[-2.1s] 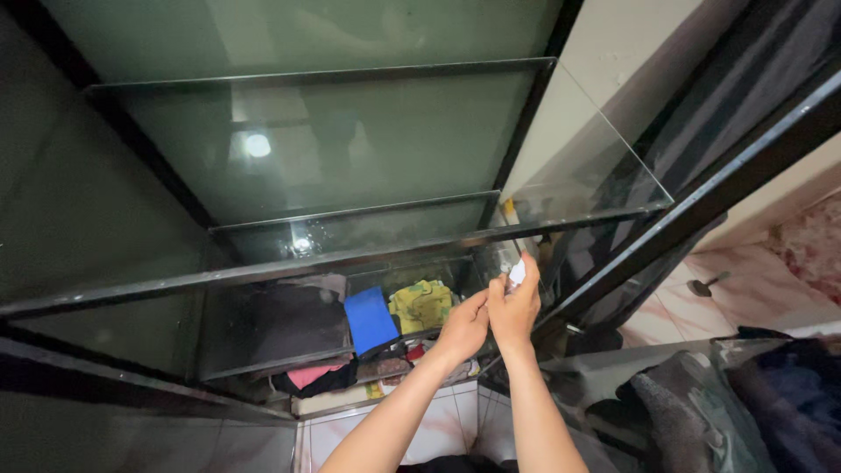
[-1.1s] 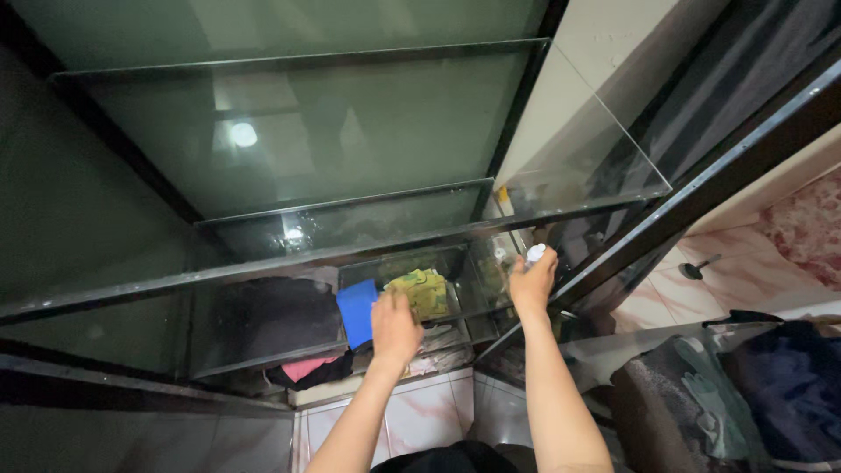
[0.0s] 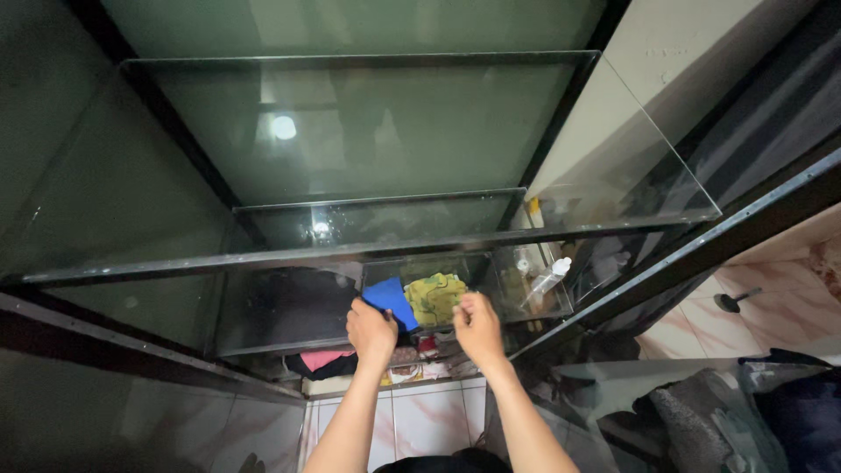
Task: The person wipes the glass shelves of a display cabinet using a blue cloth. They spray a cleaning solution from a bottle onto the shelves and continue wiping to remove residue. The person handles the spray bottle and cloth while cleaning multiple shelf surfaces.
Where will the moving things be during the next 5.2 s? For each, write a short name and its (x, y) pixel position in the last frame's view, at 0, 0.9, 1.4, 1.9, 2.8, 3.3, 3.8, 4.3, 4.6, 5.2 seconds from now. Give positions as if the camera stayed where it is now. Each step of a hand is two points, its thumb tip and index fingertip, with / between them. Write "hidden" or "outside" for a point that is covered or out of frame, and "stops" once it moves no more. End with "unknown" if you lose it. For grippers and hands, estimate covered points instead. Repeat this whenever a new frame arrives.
blue cloth: (390, 302) (471, 275) (486, 258) (391, 248) (366, 248) (457, 252) (423, 276) (408, 266) (437, 259) (377, 246)
left hand: (388, 312)/(359, 302) (393, 315)/(372, 285) (375, 332)/(355, 292) (373, 332)/(354, 295) (366, 331)/(352, 292) (365, 333)/(351, 293) (365, 330)/(351, 290) (364, 333)/(351, 294) (368, 331)/(352, 291) (352, 293)/(328, 256)
right hand: (456, 307)/(463, 296) (472, 282)/(487, 268) (466, 274)/(490, 249) (371, 289)/(382, 256) (357, 287)/(360, 258) (440, 265)/(454, 245) (412, 302)/(421, 274) (389, 293)/(406, 259) (426, 281)/(437, 251) (370, 278)/(377, 246)

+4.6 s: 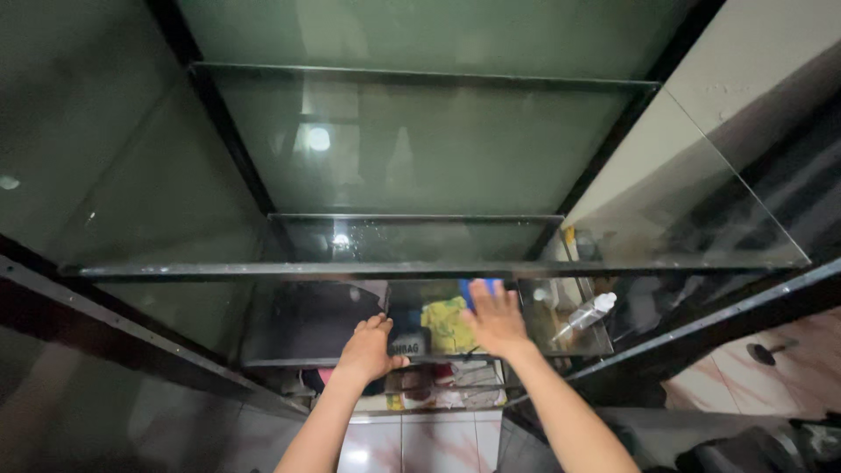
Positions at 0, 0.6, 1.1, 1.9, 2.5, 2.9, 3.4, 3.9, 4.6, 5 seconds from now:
blue cloth: (482, 292) (421, 277) (500, 235) (499, 228) (507, 234) (411, 261) (500, 227) (418, 268) (390, 283) (428, 309)
left hand: (404, 363)/(389, 319) (388, 321)/(365, 281) (384, 308)/(365, 287) (372, 278)/(370, 276) (371, 296)/(367, 272) (370, 283)/(366, 275) (370, 279)/(366, 275) (373, 283)/(368, 273) (371, 294)/(364, 268) (433, 316)/(429, 298)
right hand: (464, 314)/(475, 283) (407, 307)/(415, 273) (467, 248)/(489, 228) (465, 241)/(484, 221) (479, 247)/(495, 228) (400, 295)/(405, 261) (467, 232)/(490, 217) (410, 303)/(413, 274) (371, 315)/(375, 290) (454, 315)/(454, 294)

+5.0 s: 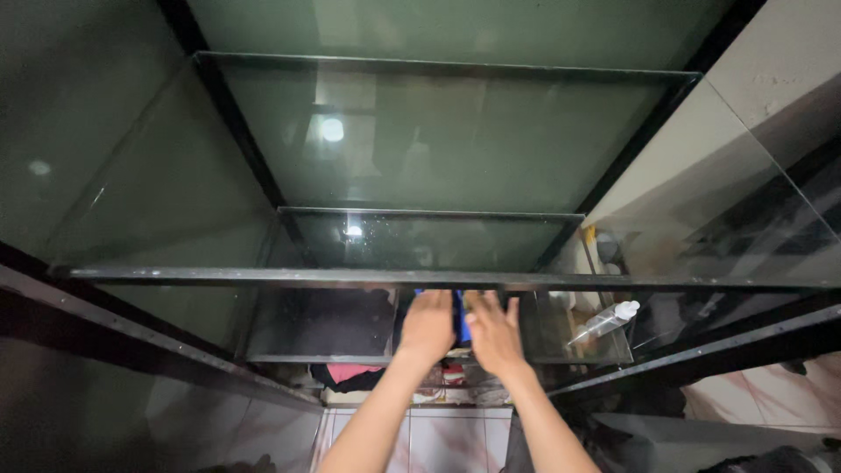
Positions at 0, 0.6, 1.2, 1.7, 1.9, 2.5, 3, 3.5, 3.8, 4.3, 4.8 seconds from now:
blue cloth: (444, 310) (344, 292) (407, 296) (290, 283) (317, 262) (318, 257) (399, 255) (317, 214) (413, 222) (348, 206) (418, 220)
left hand: (449, 317)/(445, 298) (377, 302)/(354, 279) (458, 313)/(425, 281) (319, 280)/(289, 264) (357, 274)/(331, 255) (347, 268)/(323, 247) (425, 276)/(404, 249) (347, 218)/(317, 204) (443, 240)/(419, 217) (378, 214)/(347, 198) (441, 236)/(424, 212)
right hand: (471, 317)/(472, 295) (493, 329)/(500, 306) (486, 332)/(502, 307) (488, 331)/(504, 304) (488, 331)/(505, 304) (459, 323)/(475, 294) (457, 323)/(474, 294) (455, 325)/(470, 294) stops

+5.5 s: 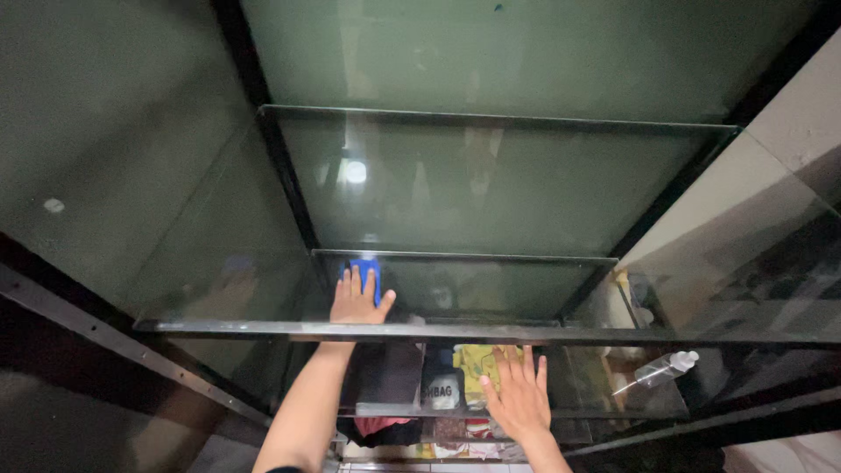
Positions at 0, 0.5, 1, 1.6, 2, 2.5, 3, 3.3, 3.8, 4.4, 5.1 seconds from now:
blue cloth: (363, 277) (332, 274) (360, 306) (361, 312) (337, 356) (342, 275) (331, 264) (335, 270) (329, 264) (315, 347) (336, 363)
left hand: (391, 294)/(365, 269) (362, 288)/(329, 268) (403, 320)/(365, 298) (387, 337)/(365, 306) (376, 364)/(337, 343) (369, 287)/(343, 266) (354, 276)/(332, 255) (357, 286)/(334, 262) (352, 277)/(329, 257) (346, 356)/(313, 334) (371, 372)/(336, 354)
right hand: (484, 377)/(498, 343) (487, 377)/(499, 344) (486, 376)/(500, 346) (488, 378)/(503, 347) (487, 377)/(502, 347) (487, 377)/(502, 347) (485, 378)/(501, 347) (481, 378)/(495, 339) (408, 382)/(417, 345) (412, 380)/(420, 347) (481, 384)/(491, 352)

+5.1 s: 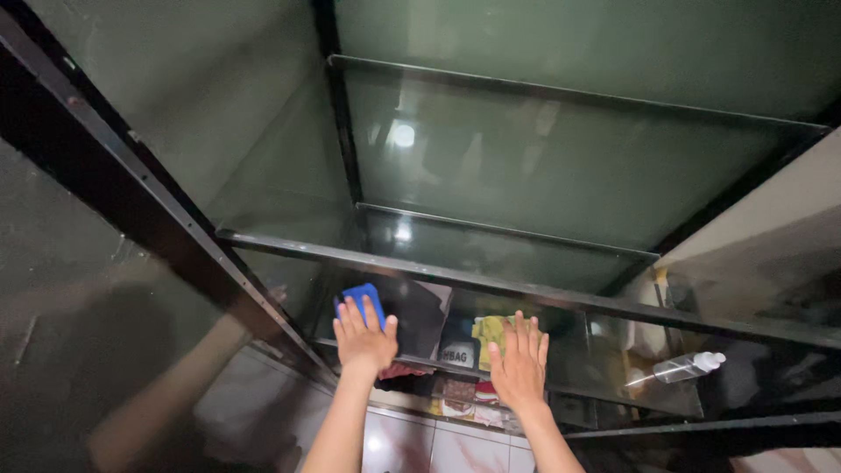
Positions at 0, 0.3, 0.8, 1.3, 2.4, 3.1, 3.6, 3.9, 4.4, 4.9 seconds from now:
blue cloth: (361, 305) (336, 294) (431, 316) (335, 296) (442, 258) (420, 275) (483, 329) (479, 316) (596, 320) (501, 341)
left hand: (392, 319)/(362, 298) (369, 300)/(334, 282) (455, 340)/(434, 306) (363, 308)/(331, 288) (467, 273)/(450, 247) (452, 293)/(425, 270) (470, 332)/(449, 304) (430, 368)/(413, 302) (421, 375)/(412, 301) (427, 374)/(415, 300)
right hand: (493, 346)/(507, 320) (501, 349)/(517, 324) (502, 350)/(520, 326) (502, 349)/(522, 325) (501, 348)/(521, 325) (504, 348)/(528, 321) (509, 344)/(534, 321) (458, 325)/(476, 298) (556, 322)/(590, 303) (475, 368)/(493, 331)

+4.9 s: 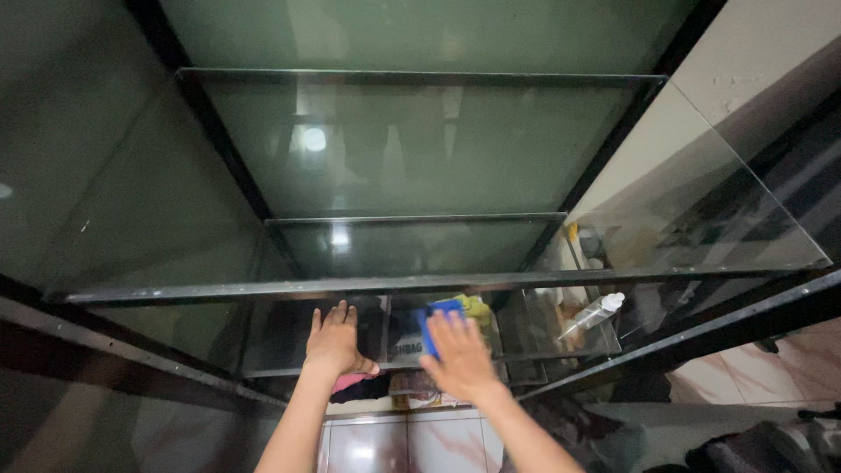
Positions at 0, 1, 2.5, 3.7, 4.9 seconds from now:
blue cloth: (443, 323) (508, 266) (435, 241) (514, 272) (512, 314)
right hand: (422, 356)/(434, 315) (480, 280)/(499, 255) (416, 262)/(426, 238) (478, 282)/(509, 261) (488, 336)/(502, 307)

